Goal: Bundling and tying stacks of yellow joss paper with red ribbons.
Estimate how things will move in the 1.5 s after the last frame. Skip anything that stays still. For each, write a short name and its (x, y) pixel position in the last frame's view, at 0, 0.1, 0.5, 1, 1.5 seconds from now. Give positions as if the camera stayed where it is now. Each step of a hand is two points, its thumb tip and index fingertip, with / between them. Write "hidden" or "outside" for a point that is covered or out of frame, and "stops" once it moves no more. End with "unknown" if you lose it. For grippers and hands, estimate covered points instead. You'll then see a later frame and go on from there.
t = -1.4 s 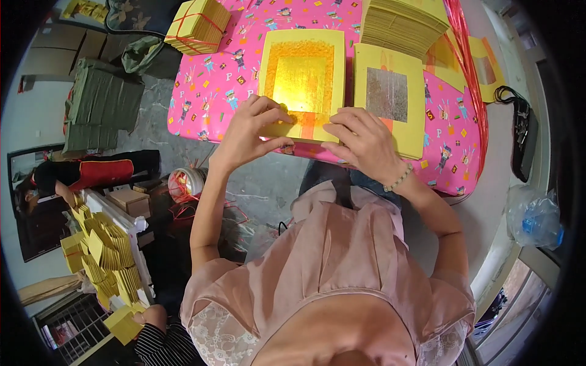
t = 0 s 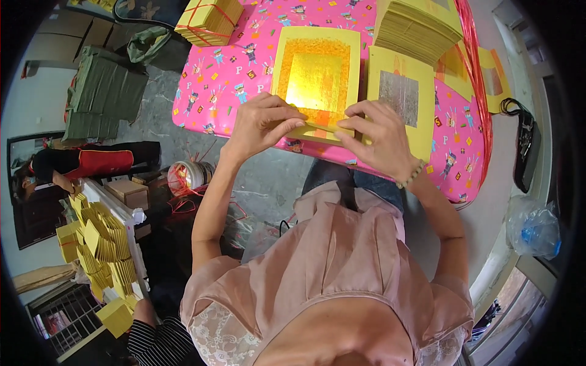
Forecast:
yellow joss paper sheet with gold foil: (317, 81) (317, 79) (318, 63) (321, 50) (321, 53)
left hand: (300, 123)/(299, 115) (300, 122)/(301, 112) (303, 95)/(311, 73) (335, 93)/(332, 51) (336, 90)/(332, 51)
right hand: (342, 134)/(348, 125) (340, 132)/(347, 120) (345, 76)/(354, 75) (344, 33)/(353, 35) (318, 30)/(321, 29)

